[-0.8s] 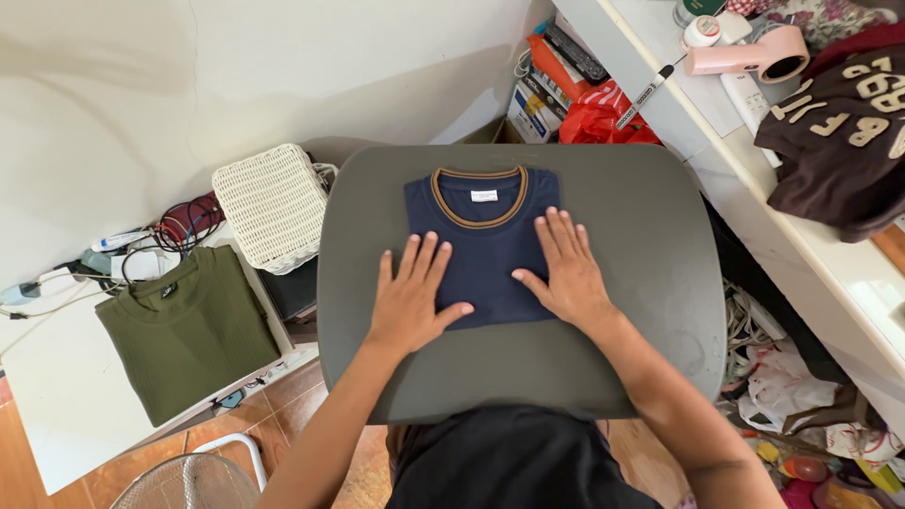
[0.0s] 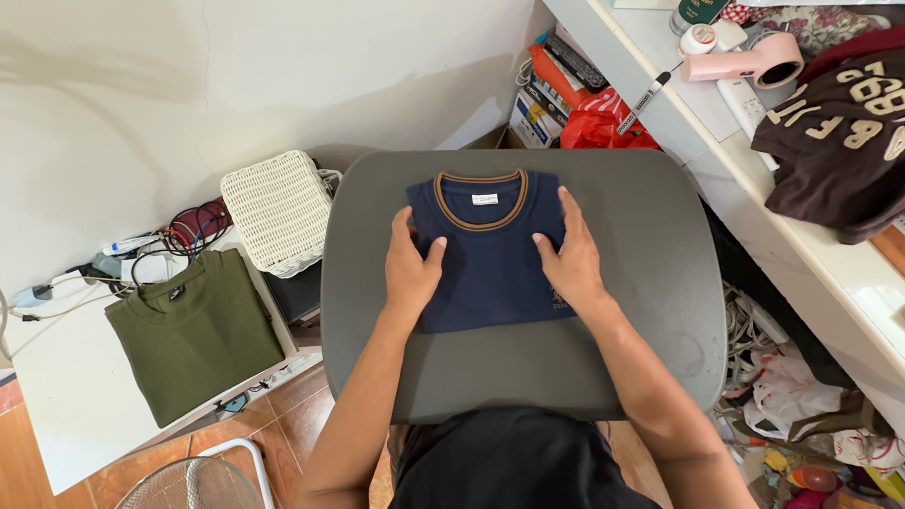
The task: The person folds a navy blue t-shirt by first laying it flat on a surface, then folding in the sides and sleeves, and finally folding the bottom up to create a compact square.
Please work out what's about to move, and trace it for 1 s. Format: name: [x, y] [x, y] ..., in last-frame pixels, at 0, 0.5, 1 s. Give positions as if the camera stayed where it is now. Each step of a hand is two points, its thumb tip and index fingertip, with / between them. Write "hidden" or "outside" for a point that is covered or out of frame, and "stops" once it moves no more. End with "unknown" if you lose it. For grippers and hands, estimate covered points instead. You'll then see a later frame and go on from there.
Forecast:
folded navy blue t-shirt: [485, 254] [485, 255] [454, 260]
left hand: [442, 239]/[408, 205] [446, 247]/[429, 218] [406, 253]/[395, 221]
right hand: [537, 235]/[564, 188] [534, 240]/[543, 208] [501, 242]/[506, 207]

